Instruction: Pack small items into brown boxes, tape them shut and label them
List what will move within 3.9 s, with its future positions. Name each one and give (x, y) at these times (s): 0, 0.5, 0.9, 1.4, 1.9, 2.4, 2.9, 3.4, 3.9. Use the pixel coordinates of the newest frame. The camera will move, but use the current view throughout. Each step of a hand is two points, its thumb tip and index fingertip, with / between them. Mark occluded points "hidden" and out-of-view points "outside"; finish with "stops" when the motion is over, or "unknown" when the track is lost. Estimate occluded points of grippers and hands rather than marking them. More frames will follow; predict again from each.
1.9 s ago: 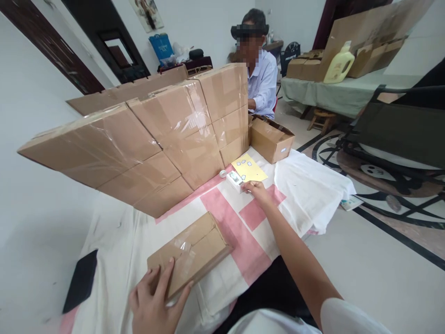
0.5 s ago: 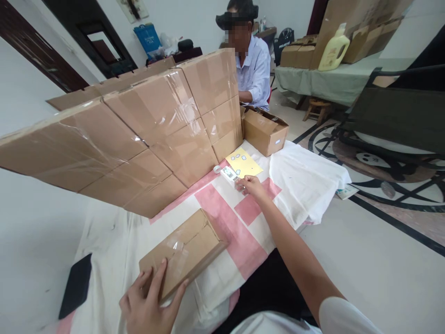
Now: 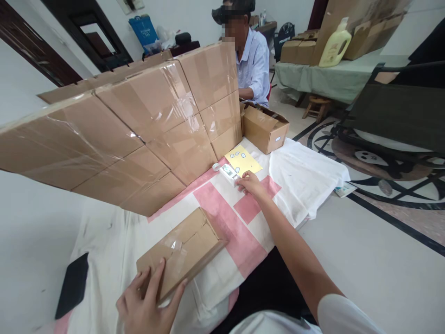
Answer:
small brown cardboard box: (181, 250) (181, 250) (182, 243) (199, 237) (205, 233) (204, 233) (205, 237) (209, 234) (221, 253)
left hand: (177, 277)/(161, 261) (178, 275)/(161, 260) (184, 265)/(165, 252) (211, 268)/(193, 249) (216, 250)/(211, 252) (215, 250)/(212, 252) (213, 250)/(212, 251) (214, 251)/(214, 248) (196, 269)/(208, 262)
right hand: (236, 182)/(244, 178) (236, 183)/(242, 178) (235, 186)/(242, 179) (222, 192)/(229, 183) (212, 209)/(205, 200) (208, 212)/(201, 208) (207, 215)/(212, 213) (227, 215)/(239, 194) (254, 259)/(228, 204)

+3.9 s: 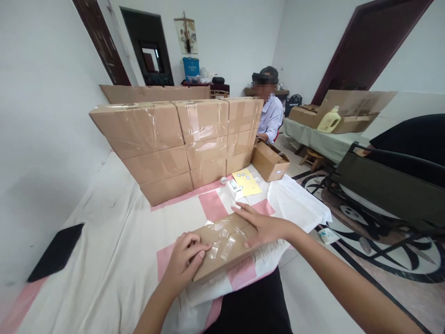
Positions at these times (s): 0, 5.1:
small brown cardboard box: (222, 243) (216, 230)
left hand: (200, 250)/(210, 248) (127, 211)/(147, 205)
right hand: (250, 252)/(234, 207) (238, 226)/(228, 211)

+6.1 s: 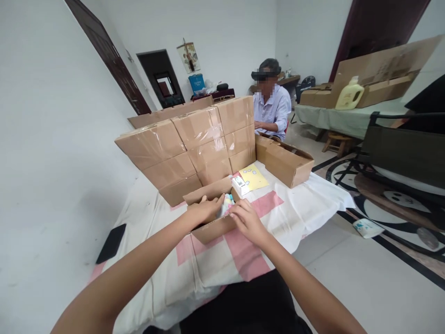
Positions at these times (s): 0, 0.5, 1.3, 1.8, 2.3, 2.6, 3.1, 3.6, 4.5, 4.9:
left hand: (215, 214)/(225, 195) (220, 213)/(222, 207) (192, 202)/(189, 185) (202, 215)/(200, 204) (200, 218)/(199, 206) stops
right hand: (232, 212)/(228, 215) (241, 208)/(235, 197) (223, 203)/(225, 179) (243, 181)/(244, 183) (236, 179)/(241, 178) (239, 182)/(241, 182) (241, 184)/(243, 188) (242, 189)/(240, 192) (240, 187)/(247, 192) (241, 188)/(245, 192)

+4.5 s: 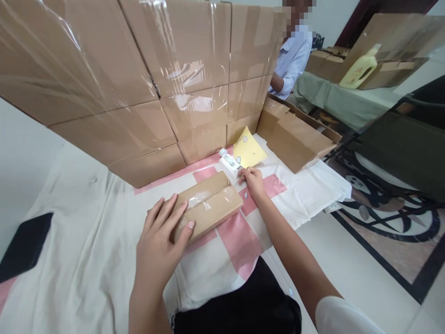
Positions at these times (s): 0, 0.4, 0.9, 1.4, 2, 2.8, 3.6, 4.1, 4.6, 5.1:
small brown cardboard box: (205, 206) (209, 209) (205, 212) (202, 215) (197, 220) (197, 220) (188, 227) (188, 224) (189, 222) (191, 217)
left hand: (188, 223)/(186, 204) (188, 223)/(186, 204) (188, 224)/(185, 205) (189, 224)/(190, 212) (207, 240)/(211, 249) (196, 257)/(205, 254) (149, 244)/(149, 251) (174, 234)/(160, 234) (173, 219)/(179, 206) (164, 230)/(152, 218)
right hand: (240, 170)/(247, 178) (240, 171)/(245, 177) (240, 173)/(241, 178) (248, 171)/(261, 186) (218, 245)/(250, 248) (209, 249)/(223, 260) (190, 212)/(181, 202) (191, 211)/(183, 200) (192, 210)/(185, 202) (218, 185)/(210, 188)

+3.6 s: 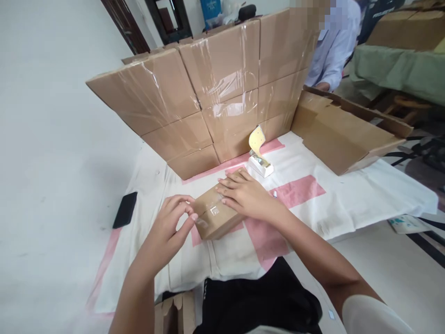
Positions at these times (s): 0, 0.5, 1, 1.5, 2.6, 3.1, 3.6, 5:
small brown cardboard box: (219, 208) (219, 206) (220, 205) (222, 203) (210, 209) (210, 209) (210, 209) (222, 206)
yellow label sheet: (257, 140) (257, 140) (257, 140) (257, 140) (260, 176) (268, 195) (263, 201) hidden
left hand: (193, 214)/(192, 219) (209, 213)/(199, 212) (209, 202)/(213, 194) (202, 210)/(194, 202) (170, 222)/(160, 212) (269, 224)/(258, 209) (260, 223)/(256, 210) (206, 211)/(196, 205)
right hand: (221, 199)/(215, 190) (222, 198)/(216, 189) (223, 197)/(218, 191) (245, 178)/(238, 181) (277, 167)/(278, 164) (284, 205)/(292, 201) (264, 217)/(260, 215) unknown

